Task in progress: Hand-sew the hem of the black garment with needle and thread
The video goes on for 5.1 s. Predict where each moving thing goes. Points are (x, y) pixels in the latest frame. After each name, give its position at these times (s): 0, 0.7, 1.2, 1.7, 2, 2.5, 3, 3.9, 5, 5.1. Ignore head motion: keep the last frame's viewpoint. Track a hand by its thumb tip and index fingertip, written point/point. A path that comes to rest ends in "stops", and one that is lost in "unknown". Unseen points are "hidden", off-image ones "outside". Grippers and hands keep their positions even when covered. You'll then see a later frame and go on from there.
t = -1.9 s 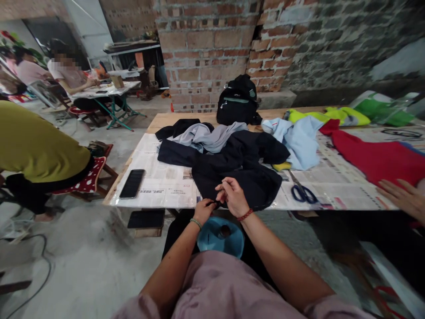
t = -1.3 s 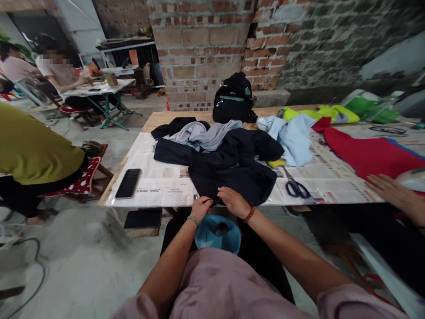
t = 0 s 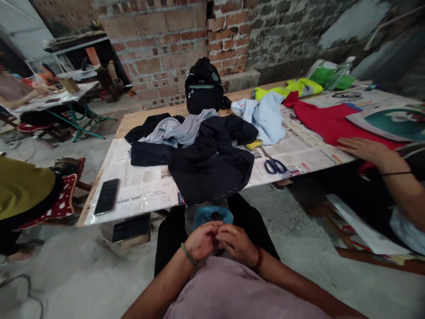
blue-handled scissors: (272, 162) (271, 161) (270, 173) (265, 208) (238, 235) (221, 245) (216, 244) (270, 167) (266, 169) (266, 169)
left hand: (214, 223)/(218, 222) (204, 232)/(204, 227) (203, 232)/(202, 231) (200, 240)/(199, 237) (198, 242)/(196, 239) (194, 246)/(193, 245) (194, 248)/(195, 241) (194, 238)/(193, 233) (209, 232)/(207, 223) (209, 232)/(206, 224)
right hand: (221, 239)/(215, 241) (270, 171)/(268, 164) (271, 181)/(276, 172) (260, 210)/(258, 203) (237, 245)/(232, 235) (223, 257)/(220, 252) (216, 255)/(214, 248) (266, 169)/(275, 165) (209, 231)/(209, 232) (209, 230)/(210, 233)

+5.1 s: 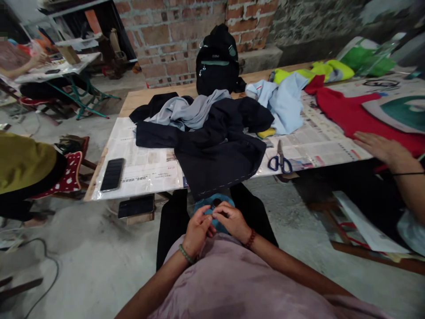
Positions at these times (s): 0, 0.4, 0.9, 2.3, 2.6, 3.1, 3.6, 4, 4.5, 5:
black garment: (221, 153) (221, 153) (221, 153) (219, 151) (218, 140) (212, 144) stops
small grey thread spool: hidden hidden hidden hidden (265, 141) (265, 141) (265, 141) (264, 140) (269, 138) (220, 199)
left hand: (214, 216)/(211, 207) (212, 216)/(210, 209) (215, 212)/(215, 204) (197, 190)/(195, 194) (180, 164)/(178, 166) (167, 165)/(166, 164) (168, 164)/(167, 164) (168, 164)/(167, 164) (167, 164)/(166, 163) (181, 195)/(180, 190)
right hand: (214, 213)/(214, 216) (239, 196)/(237, 198) (250, 216)/(245, 210) (239, 192)/(240, 192) (265, 166)/(266, 168) (275, 127)/(273, 129) (265, 129)/(263, 130) (268, 141)/(265, 138) (266, 143)/(265, 141) (221, 205)/(219, 190)

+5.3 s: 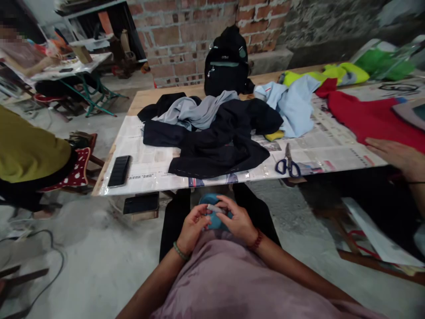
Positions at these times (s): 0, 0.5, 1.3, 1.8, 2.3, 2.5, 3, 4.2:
small grey thread spool: (214, 209) (218, 210) (221, 215) (228, 218) (233, 208) (235, 209) (241, 209) (266, 207)
left hand: (209, 216)/(208, 206) (215, 217)/(215, 212) (217, 219)/(218, 224) (211, 217)/(213, 221) (179, 215)/(180, 217) (162, 220)/(162, 223) (161, 226)/(161, 229) (128, 246)/(128, 251)
right hand: (219, 214)/(216, 198) (221, 214)/(218, 202) (220, 222)/(217, 213) (224, 223)/(225, 218) (228, 220)/(229, 216) (230, 218)/(231, 214) (243, 216)/(236, 214) (259, 212)/(259, 215)

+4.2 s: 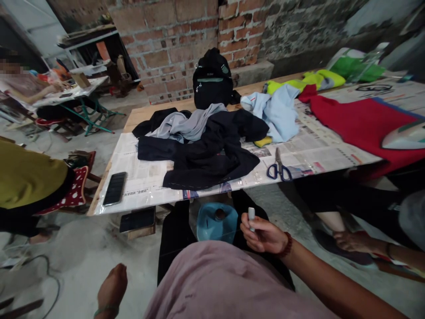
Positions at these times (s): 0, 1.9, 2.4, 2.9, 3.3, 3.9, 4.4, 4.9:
small grey thread spool: (252, 218) (268, 150) (267, 150) hidden hidden hidden hidden hidden
right hand: (250, 222)/(250, 226) (267, 148)/(272, 145) (239, 200)/(236, 198) (218, 251)/(214, 242) (224, 264)/(219, 262) (229, 264)/(227, 259) (258, 230)/(254, 210) (262, 211)/(258, 198)

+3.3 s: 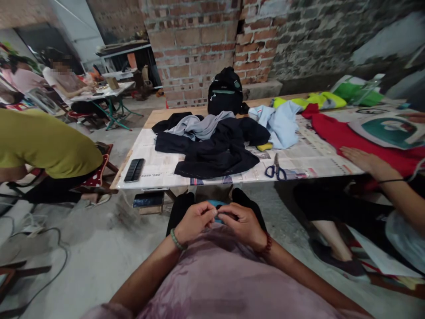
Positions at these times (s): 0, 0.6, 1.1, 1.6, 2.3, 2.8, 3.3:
left hand: (217, 211)/(215, 217) (210, 212)/(209, 218) (220, 193)/(220, 201) (252, 178)/(251, 185) (218, 168)/(218, 174) (191, 175)/(193, 179) (212, 180)/(213, 183)
right hand: (220, 215)/(216, 214) (223, 212)/(223, 212) (248, 198)/(246, 184) (252, 185)/(251, 177) (229, 172)/(228, 176) (202, 181)/(201, 167) (215, 183)/(215, 181)

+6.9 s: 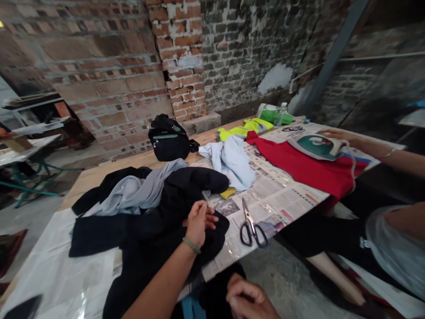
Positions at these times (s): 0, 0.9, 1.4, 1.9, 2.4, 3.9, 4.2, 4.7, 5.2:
left hand: (207, 204)/(207, 205) outside outside outside outside outside outside outside outside
right hand: (231, 298)/(228, 307) outside outside outside outside outside outside stops

